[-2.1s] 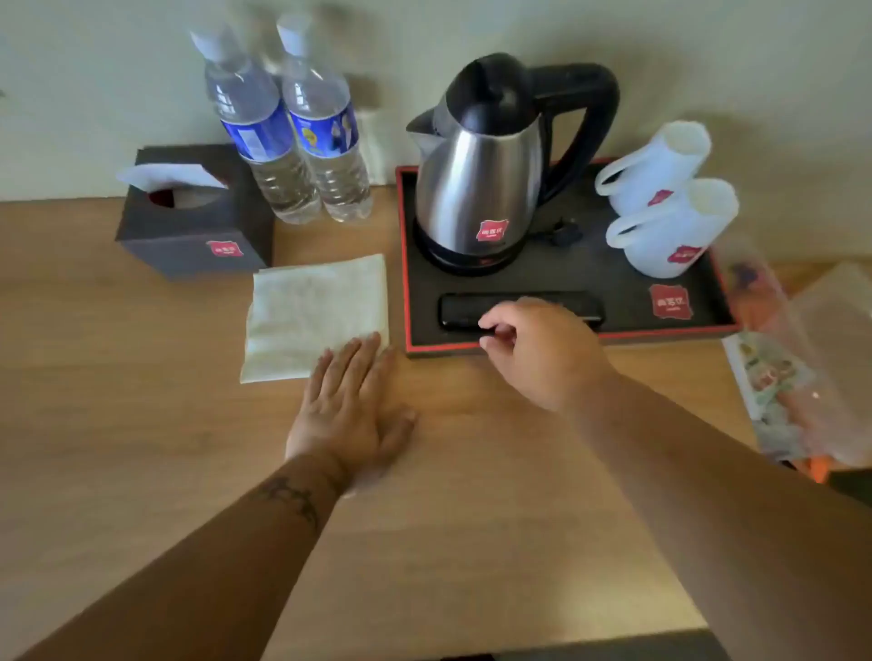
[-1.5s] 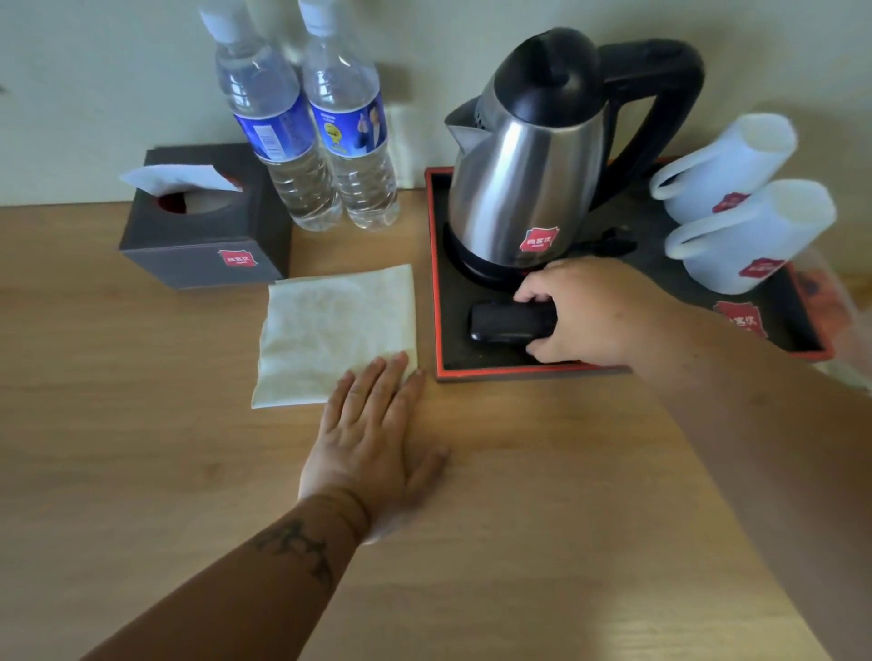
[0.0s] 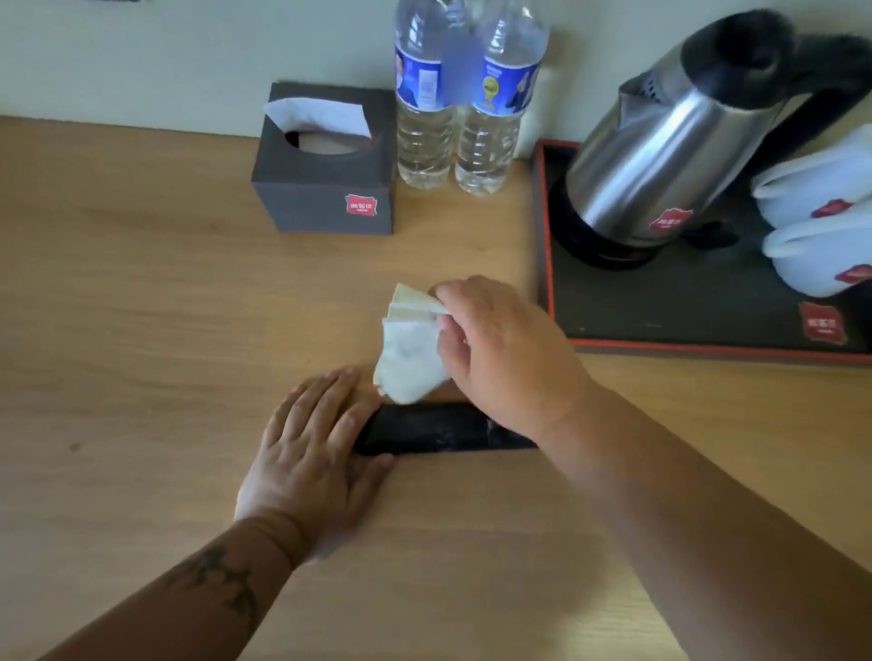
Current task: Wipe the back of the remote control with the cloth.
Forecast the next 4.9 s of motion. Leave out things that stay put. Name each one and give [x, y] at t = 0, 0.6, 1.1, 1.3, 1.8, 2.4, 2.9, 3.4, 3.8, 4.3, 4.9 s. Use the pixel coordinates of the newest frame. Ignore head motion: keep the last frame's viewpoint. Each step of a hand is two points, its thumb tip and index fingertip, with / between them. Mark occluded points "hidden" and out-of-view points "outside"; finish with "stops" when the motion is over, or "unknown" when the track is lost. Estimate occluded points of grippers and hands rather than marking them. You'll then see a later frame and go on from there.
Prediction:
black remote control: [452, 427] [458, 430] [464, 428] [463, 431] [464, 429] [470, 427] [442, 406] [447, 435] [464, 439] [465, 434] [492, 432]
pale cleaning cloth: [416, 348] [517, 407] [517, 374] [512, 435] [552, 404] [463, 446] [495, 484] [524, 424] [484, 419] [522, 427] [582, 461]
left hand: [386, 460]/[369, 398] [409, 451]/[397, 402] [417, 453]/[403, 399] [413, 455]/[401, 406] [418, 455]/[403, 399] [417, 457]/[402, 401] [405, 448]/[378, 397] [420, 463]/[420, 362] [434, 452]/[419, 391] [433, 451]/[422, 392] [459, 449]/[445, 389]
right hand: [451, 316]/[448, 297] [473, 458]/[447, 402] [495, 392]/[540, 360] [432, 443]/[453, 391] [547, 433]/[549, 400] [445, 477]/[435, 440] [495, 473]/[485, 435] [516, 387]/[510, 347] [443, 435]/[440, 385] [526, 471]/[524, 429] [585, 458]/[601, 416]

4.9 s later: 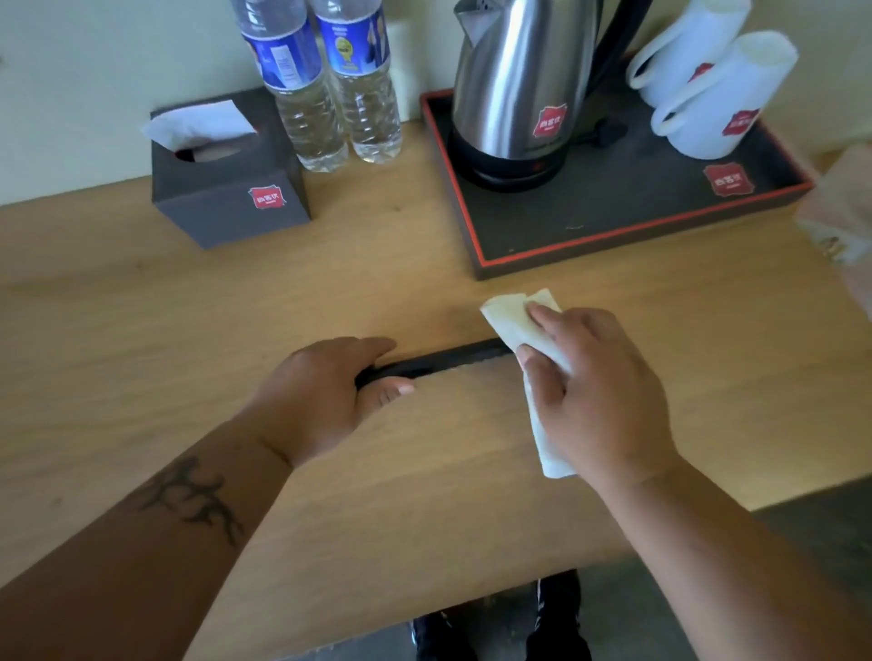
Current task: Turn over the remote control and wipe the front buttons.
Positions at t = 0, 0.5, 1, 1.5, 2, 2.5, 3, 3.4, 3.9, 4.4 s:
black remote control: [446, 360] [444, 357] [438, 357] [435, 355] [425, 363] [430, 359] stops
pale cleaning cloth: [538, 361] [470, 354] [561, 332] [479, 311] [445, 332] [453, 325] [454, 330] [409, 350] [437, 350] [426, 375]
left hand: [412, 377]/[397, 340] [429, 383]/[406, 366] [393, 399]/[384, 332] [399, 397]/[384, 338] [404, 396]/[376, 355] [401, 397]/[374, 354] stops
right hand: [534, 353]/[537, 310] [460, 342]/[456, 310] [566, 287]/[558, 261] [472, 324]/[472, 305] [451, 358]/[443, 342] [483, 353]/[461, 342] [461, 350]/[456, 340] [416, 373]/[411, 365] [440, 381]/[436, 369] [425, 396]/[420, 386]

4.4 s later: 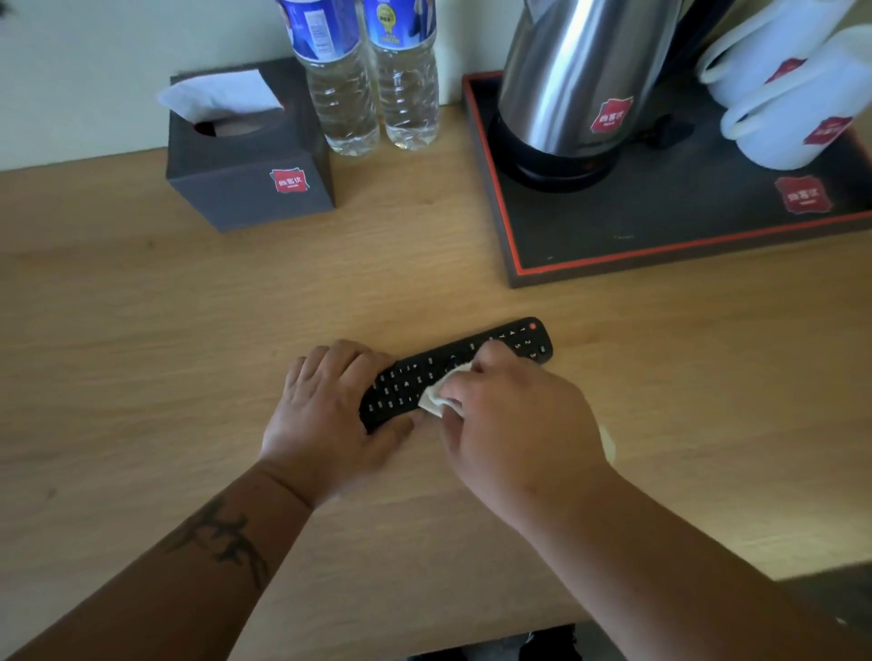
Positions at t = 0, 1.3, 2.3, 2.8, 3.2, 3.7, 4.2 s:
pale cleaning cloth: [448, 391] [449, 347] [478, 369] [478, 371] [439, 357] [529, 340] [528, 363]
right hand: [446, 416]/[440, 402] [445, 369]/[448, 360] [495, 393]/[484, 392] [502, 403]/[480, 392] [434, 383]/[434, 373] [528, 341]/[520, 329] [527, 387]/[525, 369]

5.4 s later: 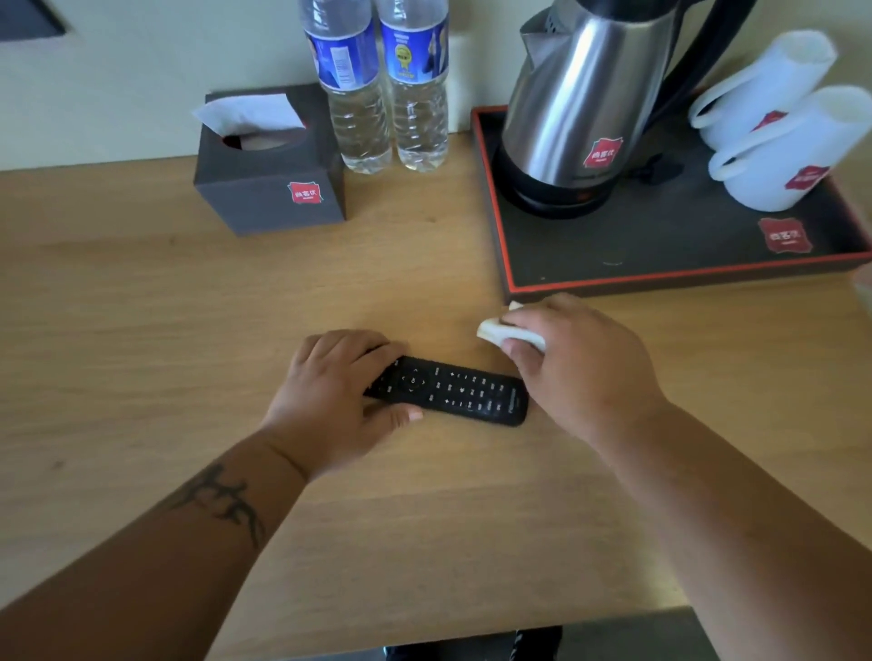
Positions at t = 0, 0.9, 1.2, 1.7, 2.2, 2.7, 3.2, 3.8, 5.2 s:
pale cleaning cloth: [511, 333] [432, 365] [515, 360] [573, 365] [530, 367] [490, 376] [474, 357] [476, 384] [562, 404]
left hand: [421, 406]/[400, 344] [422, 412]/[395, 365] [423, 411]/[395, 361] [422, 409]/[395, 361] [421, 409]/[394, 362] [422, 411]/[395, 363] [422, 410]/[393, 362] [418, 416]/[397, 360] [378, 438]/[355, 361]
right hand: [508, 338]/[499, 319] [443, 385]/[439, 380] [506, 372]/[501, 365] [563, 384]/[561, 369] [519, 385]/[518, 373] [485, 398]/[484, 386] [464, 377]/[464, 368] [469, 407]/[463, 394] [558, 340]/[555, 323]

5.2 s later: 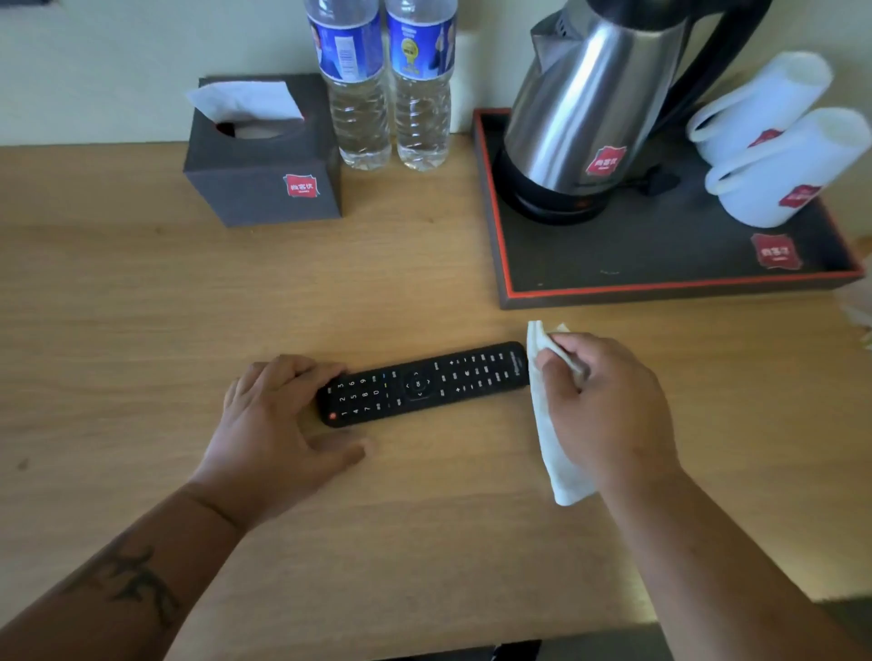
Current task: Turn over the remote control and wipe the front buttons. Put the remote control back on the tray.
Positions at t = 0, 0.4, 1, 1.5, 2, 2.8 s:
black remote control: [424, 383] [449, 387] [433, 363] [479, 282] [600, 234] [605, 252]
pale cleaning cloth: [556, 412] [533, 409] [460, 483] [441, 496] stops
left hand: [369, 443]/[347, 363] [425, 419]/[405, 364] [408, 403]/[383, 357] [449, 326]/[420, 264] [548, 261]/[559, 189] [541, 244]/[536, 208]
right hand: [555, 348]/[552, 330] [538, 348]/[537, 332] [433, 455]/[450, 414] [535, 311]/[538, 214] [674, 250]/[659, 215] [696, 252]/[656, 215]

